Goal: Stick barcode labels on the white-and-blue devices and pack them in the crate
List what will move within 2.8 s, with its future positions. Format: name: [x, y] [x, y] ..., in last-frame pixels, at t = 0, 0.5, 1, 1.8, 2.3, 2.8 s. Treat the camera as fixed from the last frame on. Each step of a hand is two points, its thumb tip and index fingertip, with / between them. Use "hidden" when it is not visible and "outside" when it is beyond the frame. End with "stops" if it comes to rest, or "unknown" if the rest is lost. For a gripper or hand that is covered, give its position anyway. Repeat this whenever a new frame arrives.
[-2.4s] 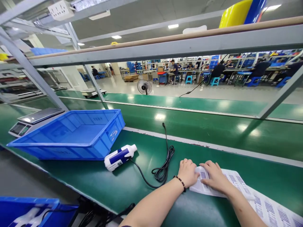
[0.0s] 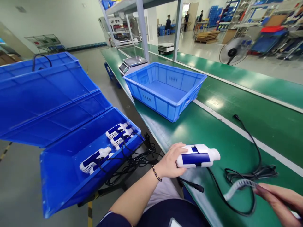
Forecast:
left hand: [186, 169]/[189, 150] [194, 170]/[192, 153] [195, 169]/[193, 153] [195, 169]/[193, 153] [195, 170]/[193, 152] [196, 173]/[193, 153]

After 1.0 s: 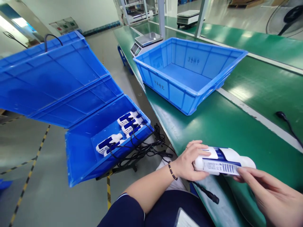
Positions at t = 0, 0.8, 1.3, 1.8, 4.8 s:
left hand: [211, 175]/[211, 157] [211, 176]/[211, 157] [211, 176]/[211, 156] [213, 181]/[212, 157] [214, 182]/[211, 159]

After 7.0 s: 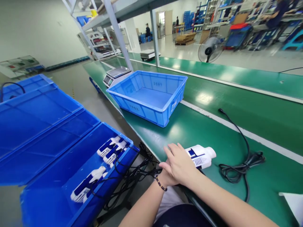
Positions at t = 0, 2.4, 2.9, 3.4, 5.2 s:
white-and-blue corded device: [196, 158] [87, 173] hidden hidden hidden
sheet of barcode labels: [294, 203] [294, 203] [294, 203] [294, 203] outside
bunch of black power cords: [133, 177] [122, 181] [123, 186] hidden hidden
left hand: [190, 175]/[186, 158] [81, 174]/[79, 173] unknown
right hand: [161, 164]/[164, 149] [127, 194]/[119, 193] [127, 205]/[122, 192] [244, 179]/[231, 174] unknown

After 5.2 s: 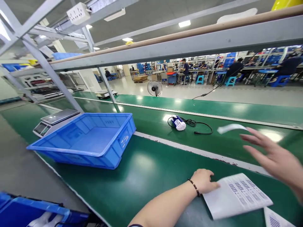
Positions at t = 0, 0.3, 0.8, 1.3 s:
white-and-blue corded device: [178, 123] [173, 121] [166, 123] [142, 190]
barcode label: hidden [170, 108] [156, 112] [118, 122]
sheet of barcode labels: [237, 195] [234, 200] [227, 209] [215, 225]
left hand: [218, 185]/[214, 177] [183, 177]/[184, 180] [171, 160]/[171, 156] [153, 187]/[128, 176]

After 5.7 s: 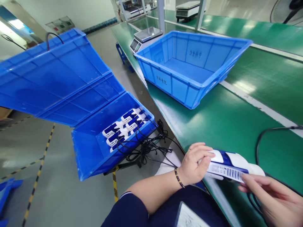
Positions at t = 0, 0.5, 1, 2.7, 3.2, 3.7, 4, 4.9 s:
white-and-blue corded device: [231, 166] [227, 166] hidden [91, 136] [101, 149] [102, 152] stops
bunch of black power cords: [148, 146] [148, 146] [148, 146] [148, 146] [141, 153] [135, 158] [134, 155] [142, 155]
left hand: [211, 161]/[216, 159] [217, 184]/[215, 156] unknown

